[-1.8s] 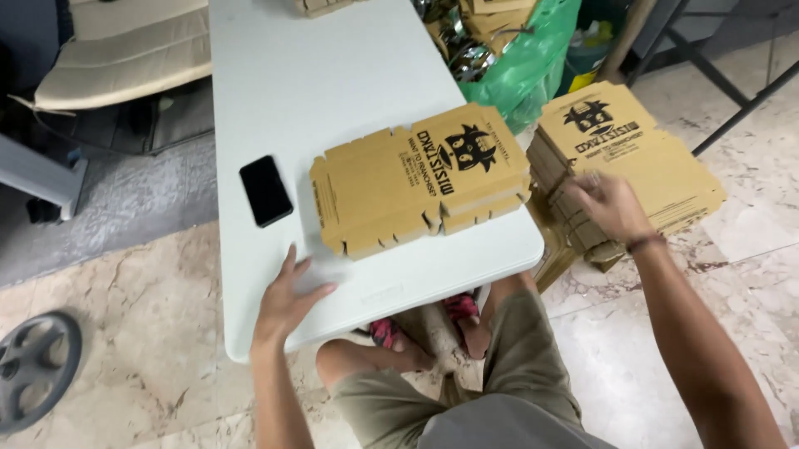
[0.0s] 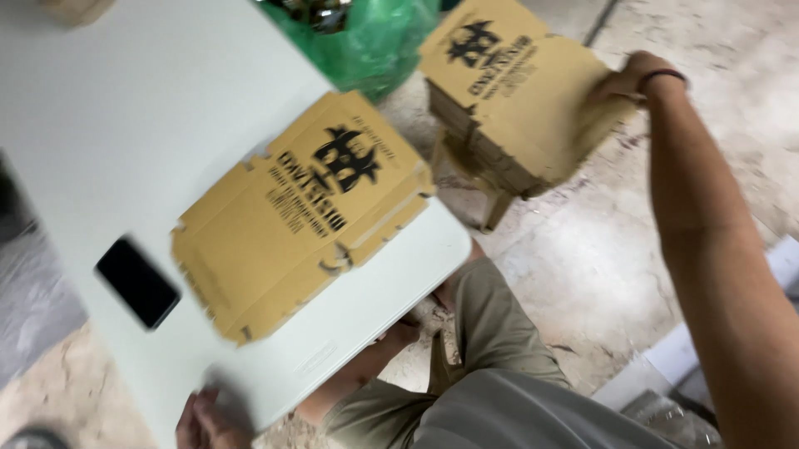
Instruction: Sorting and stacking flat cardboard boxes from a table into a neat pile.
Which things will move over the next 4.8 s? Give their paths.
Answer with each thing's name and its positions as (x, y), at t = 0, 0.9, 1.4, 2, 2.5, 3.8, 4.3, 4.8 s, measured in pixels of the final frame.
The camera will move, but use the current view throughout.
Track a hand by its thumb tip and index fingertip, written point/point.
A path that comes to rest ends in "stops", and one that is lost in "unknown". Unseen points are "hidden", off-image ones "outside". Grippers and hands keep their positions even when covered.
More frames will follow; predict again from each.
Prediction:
bundle of flat printed cardboard boxes: (524, 94) (526, 90) (527, 90) (532, 88) (535, 80) hidden (613, 316) (463, 346)
left hand: (197, 403)/(196, 396) (198, 402)/(198, 397) (195, 406)/(194, 401) (201, 401)/(201, 396) (208, 402)/(203, 396) (363, 388)/(359, 365) (455, 332)/(501, 320) outside/(362, 422)
right hand: (587, 98)/(622, 88) (585, 100)/(624, 86) (591, 103)/(625, 83) (598, 94)/(628, 78) (603, 85)/(603, 82) unknown

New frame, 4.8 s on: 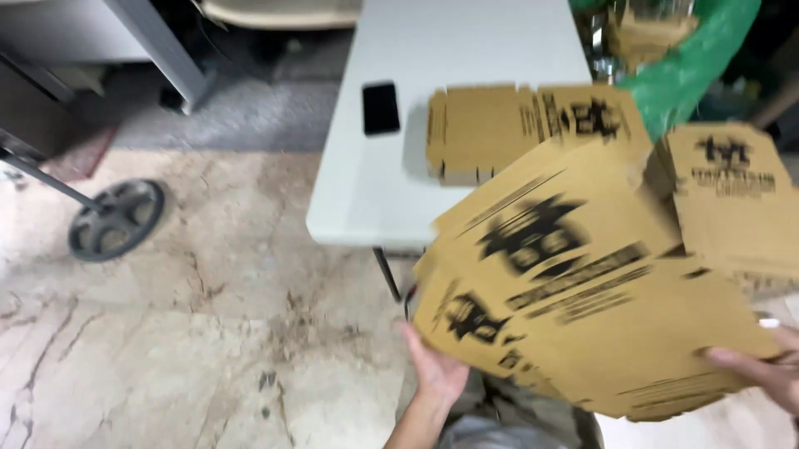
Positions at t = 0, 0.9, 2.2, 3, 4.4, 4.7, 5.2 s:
bundle of flat printed cardboard boxes: (587, 293) (522, 366) (521, 338) (520, 340) (513, 339) (521, 347) (506, 336)
left hand: (401, 326)/(447, 299) (408, 354)/(404, 319) (413, 345)/(385, 300) (426, 347)/(410, 312) (417, 339)/(400, 302) (415, 344)/(406, 312) (419, 334)/(413, 306)
right hand: (689, 348)/(686, 320) (615, 361)/(621, 321) (616, 344)/(651, 302) (650, 354)/(649, 352) (616, 342)/(628, 330) (601, 348)/(609, 331) (601, 352)/(597, 345)

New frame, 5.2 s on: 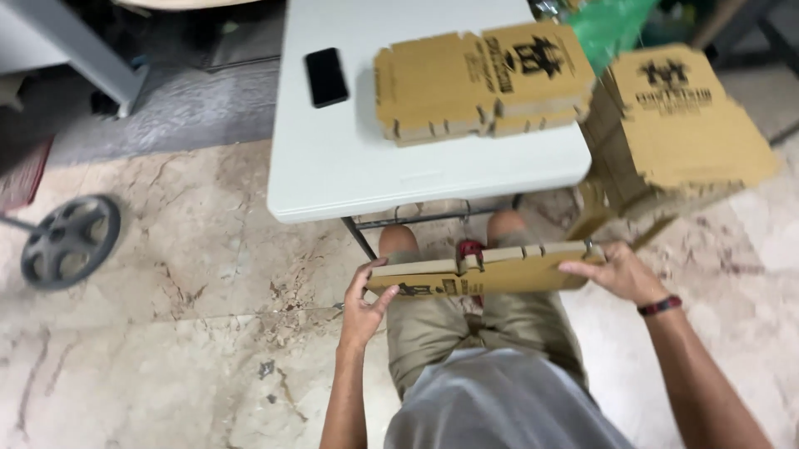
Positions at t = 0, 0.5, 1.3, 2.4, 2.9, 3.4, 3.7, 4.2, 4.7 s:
bundle of flat printed cardboard boxes: (481, 273) (480, 262) (490, 268) (497, 255) (462, 311) (464, 311) (459, 312) (459, 302) (463, 312)
left hand: (398, 287)/(388, 262) (397, 282)/(384, 263) (411, 278)/(399, 250) (450, 296)/(431, 282) (384, 311)/(390, 296) (382, 318)/(389, 317) (371, 328)/(375, 317) (371, 279)/(357, 256) (419, 272)/(424, 293)
right hand: (569, 272)/(566, 266) (559, 267)/(574, 258) (573, 276)/(597, 280) (554, 261)/(580, 279) (495, 256)/(516, 240) (445, 244)/(484, 242) (451, 246)/(490, 243) (446, 268)/(480, 254) (438, 306)/(470, 276)

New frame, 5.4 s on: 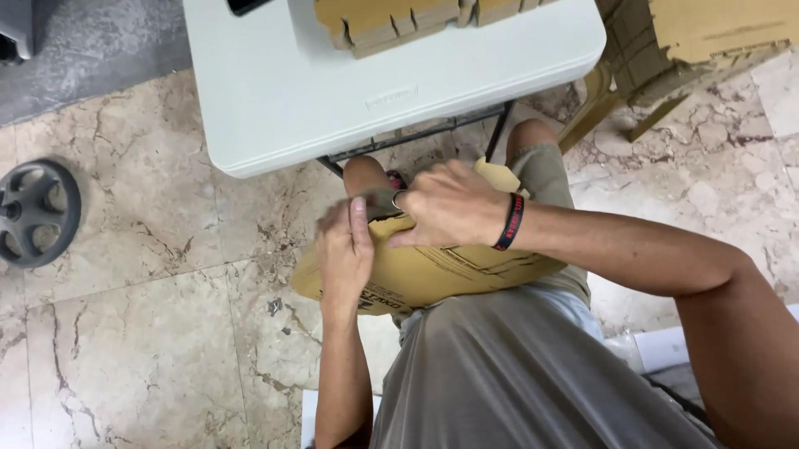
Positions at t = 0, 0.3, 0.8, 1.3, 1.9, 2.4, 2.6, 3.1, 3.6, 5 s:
bundle of flat printed cardboard boxes: (424, 264) (448, 268) (452, 272) (457, 275) (453, 280) (455, 275) (455, 276) (457, 276) (456, 287) (458, 293)
left hand: (358, 201)/(376, 217) (346, 221)/(378, 246) (346, 218)/(378, 247) (334, 232)/(366, 266) (332, 239)/(366, 270) (334, 240)/(367, 272) (334, 241)/(367, 272) (336, 242)/(370, 274) (330, 257)/(371, 284) (332, 259)/(375, 285)
right hand: (391, 248)/(424, 228) (390, 273)/(419, 241) (406, 263)/(439, 231) (513, 267)/(510, 268) (510, 268)/(506, 271) (512, 254)/(485, 235) (513, 266)/(489, 239) (515, 272)/(487, 243) (515, 276)/(486, 250) (523, 297)/(486, 265)

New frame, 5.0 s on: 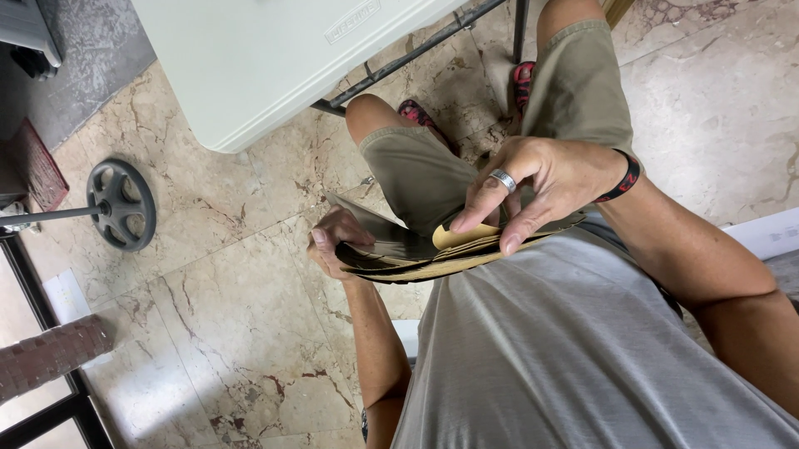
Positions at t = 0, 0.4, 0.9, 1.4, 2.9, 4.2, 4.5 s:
bundle of flat printed cardboard boxes: (443, 252) (443, 250) (445, 240) (439, 223) (441, 196) stops
left hand: (314, 234)/(370, 248) (315, 232)/(370, 247) (316, 232)/(367, 246) (319, 218)/(365, 239) (310, 188)/(353, 211) (315, 192)/(357, 216) (317, 195)/(359, 220)
right hand: (503, 254)/(453, 227) (502, 242)/(454, 215) (495, 212)/(455, 195) (490, 246)/(461, 216) (477, 165)/(458, 149) (471, 206)/(433, 173) (474, 206)/(438, 174)

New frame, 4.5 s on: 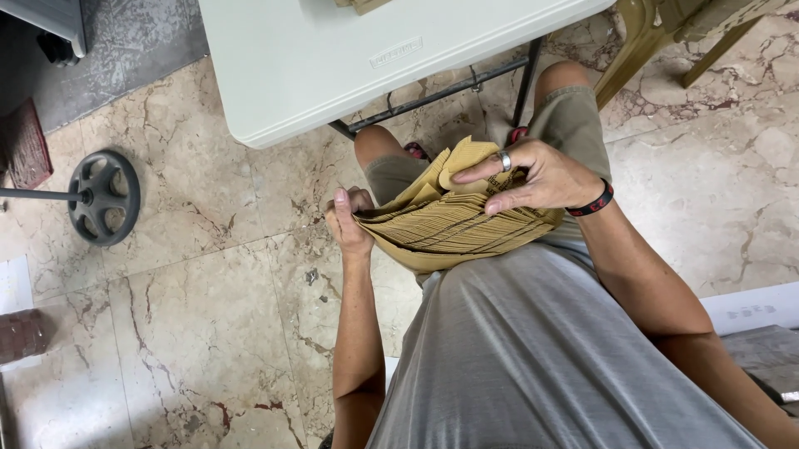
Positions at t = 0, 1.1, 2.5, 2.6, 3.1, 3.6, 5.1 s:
left hand: (339, 192)/(371, 224) (336, 193)/(369, 225) (338, 189)/(369, 222) (339, 189)/(370, 221) (343, 192)/(374, 212) (343, 192)/(370, 220) (346, 191)/(378, 198)
right hand: (489, 214)/(461, 180) (485, 213)/(456, 188) (474, 219)/(454, 185) (474, 216)/(454, 184) (472, 188)/(443, 168) (463, 217)/(443, 168) (448, 219)/(428, 174)

